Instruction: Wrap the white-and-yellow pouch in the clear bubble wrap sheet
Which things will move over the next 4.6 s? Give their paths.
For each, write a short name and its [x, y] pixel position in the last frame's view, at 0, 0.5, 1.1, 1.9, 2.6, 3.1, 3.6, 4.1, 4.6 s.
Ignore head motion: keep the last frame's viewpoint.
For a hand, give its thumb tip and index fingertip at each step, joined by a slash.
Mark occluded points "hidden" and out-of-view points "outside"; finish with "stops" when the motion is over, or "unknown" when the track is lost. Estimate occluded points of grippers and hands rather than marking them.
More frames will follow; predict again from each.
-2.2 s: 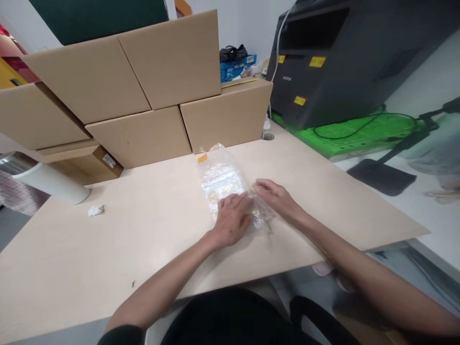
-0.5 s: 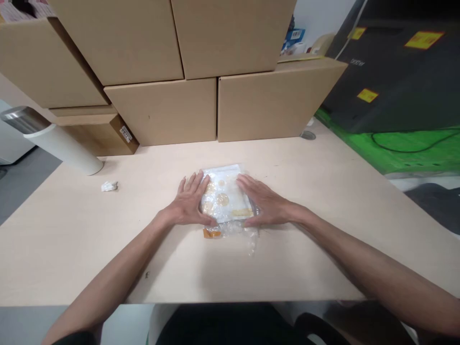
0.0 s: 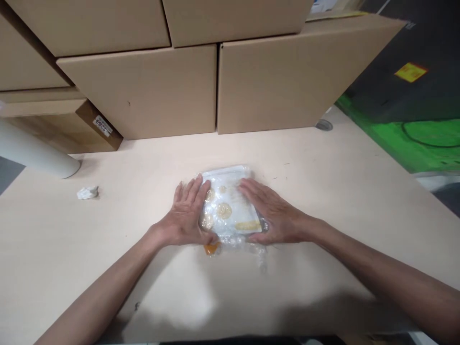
white-and-yellow pouch: [231, 203] [228, 201] [237, 205] [177, 227] [193, 236] [221, 234] [227, 240] [158, 230] [148, 232]
clear bubble wrap sheet: [232, 209] [232, 210] [240, 214] [218, 227] [249, 233] [224, 237] stops
left hand: [215, 239]/[211, 183] [228, 245]/[221, 190] [233, 251]/[247, 221] [146, 265]/[123, 245] [136, 267]/[141, 255] [137, 268]/[137, 255] [204, 256]/[199, 254] [125, 250]/[125, 246] [116, 252]/[117, 250]
right hand: [247, 240]/[236, 186] [252, 209]/[254, 174] [258, 200]/[250, 194] unknown

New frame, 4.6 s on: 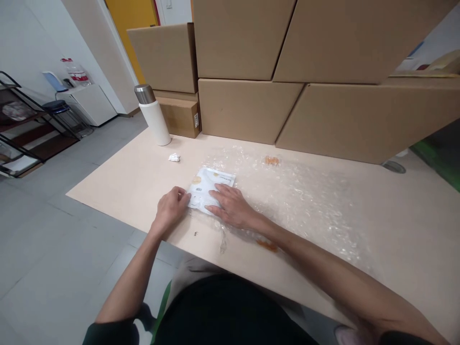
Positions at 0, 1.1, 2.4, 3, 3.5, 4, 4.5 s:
white-and-yellow pouch: [211, 191] [252, 198] [273, 199] [303, 194] [314, 204] [310, 200] [280, 191]
clear bubble wrap sheet: [277, 204] [288, 197] [299, 194] [300, 186] [306, 200] [301, 206] [281, 198]
left hand: [189, 194]/[186, 195] [240, 199]/[229, 183] [268, 182]/[266, 178] [318, 213]/[317, 197] [316, 199]/[314, 184] [267, 165]/[283, 182] [273, 189]/[259, 164]
right hand: [208, 208]/[208, 196] [258, 202]/[252, 207] [283, 185]/[263, 186] [328, 194]/[324, 190] [311, 193]/[315, 194] [342, 181]/[333, 183] [288, 189]/[286, 173]

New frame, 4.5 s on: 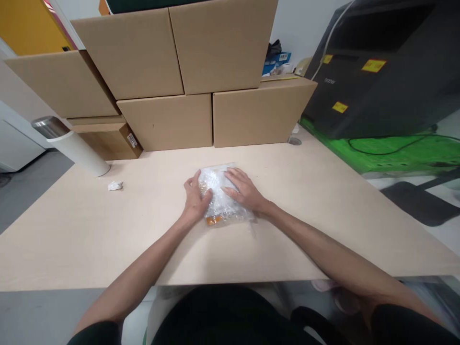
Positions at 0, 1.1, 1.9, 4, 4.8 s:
white-and-yellow pouch: [221, 191] [222, 191] [220, 192] [204, 211] [202, 224]
clear bubble wrap sheet: [225, 196] [226, 202] [226, 199] [230, 209] [218, 207]
left hand: [214, 190]/[199, 172] [214, 215]/[206, 177] [215, 215]/[206, 177] unknown
right hand: [224, 187]/[222, 173] [231, 211]/[227, 176] [228, 213]/[227, 176] [239, 185]/[238, 177] [231, 202]/[231, 176]

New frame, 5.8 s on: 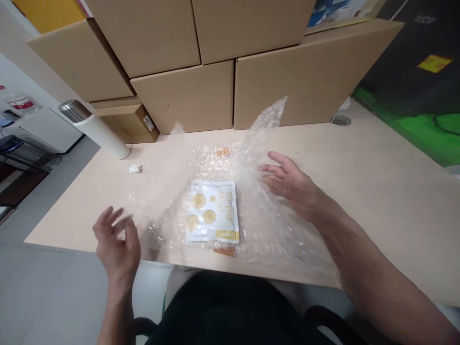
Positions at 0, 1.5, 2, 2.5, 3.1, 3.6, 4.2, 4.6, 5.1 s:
white-and-yellow pouch: [213, 212] [167, 207] [152, 212] [190, 196] [193, 200] [238, 180] [252, 180] [249, 218] [232, 180]
clear bubble wrap sheet: [230, 199] [236, 206] [221, 194] [229, 182] [226, 185] [237, 168] [246, 171] [256, 216] [237, 186]
left hand: [137, 221]/[114, 207] [151, 206]/[149, 207] [145, 205]/[143, 211] [193, 201]/[202, 192] [182, 200]/[171, 187] [241, 187]/[239, 165] [255, 189]/[254, 171] [207, 165]/[236, 164] [222, 180]/[216, 171]

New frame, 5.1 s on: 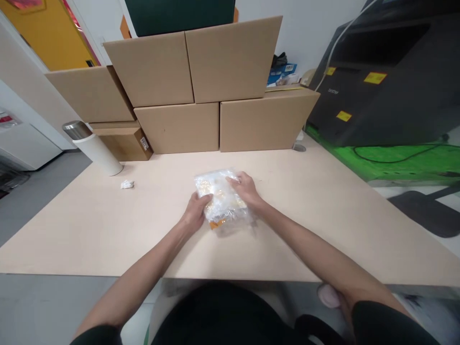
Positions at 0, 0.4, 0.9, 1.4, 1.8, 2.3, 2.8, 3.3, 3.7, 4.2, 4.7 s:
white-and-yellow pouch: [221, 193] [221, 194] [221, 196] [222, 196] [222, 197] [221, 195] [220, 193] [221, 193] [220, 202] [225, 215] [231, 216]
clear bubble wrap sheet: [225, 201] [226, 202] [225, 204] [227, 204] [227, 204] [226, 203] [224, 200] [224, 198] [224, 208] [225, 205] [235, 207]
left hand: [213, 192]/[206, 186] [213, 201]/[208, 183] [212, 220]/[206, 181] [215, 217]/[207, 182] [217, 216]/[209, 185] [215, 218]/[208, 183] [206, 199]/[195, 176] [201, 188]/[197, 192] [198, 184]/[206, 189] [204, 192]/[204, 181] [223, 204]/[211, 180]
right hand: [227, 177]/[232, 178] [224, 193]/[224, 178] [235, 216]/[226, 180] [231, 212]/[226, 180] [224, 209]/[226, 182] [225, 211]/[225, 178] [236, 186]/[240, 172] [244, 185]/[241, 177] [247, 182]/[247, 181] [246, 174]/[226, 185] [238, 189]/[232, 177]

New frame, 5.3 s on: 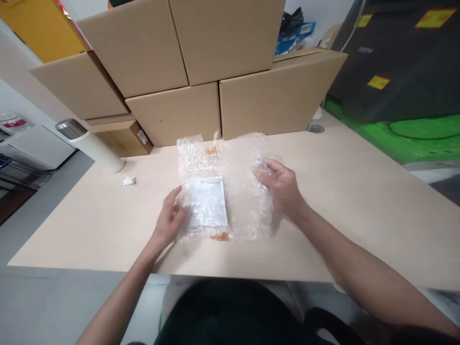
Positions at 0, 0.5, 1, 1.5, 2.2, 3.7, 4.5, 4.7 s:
white-and-yellow pouch: [205, 202] [207, 203] [207, 203] [207, 206] [163, 215] [187, 208] [201, 208] [210, 199]
clear bubble wrap sheet: [226, 189] [225, 191] [214, 200] [214, 200] [214, 200] [222, 192] [227, 192] [228, 186]
left hand: [191, 209]/[183, 184] [160, 216]/[157, 209] [178, 217]/[181, 217] [197, 209]/[186, 191] [148, 217]/[148, 208] [175, 201]/[190, 201] [178, 198]/[173, 190] [186, 194]/[189, 184]
right hand: [254, 170]/[255, 161] [257, 170]/[260, 163] [263, 169]/[260, 159] [219, 205]/[222, 194] [167, 215]/[174, 212] [195, 190]/[178, 200] [200, 197]/[200, 194] [208, 190]/[203, 189]

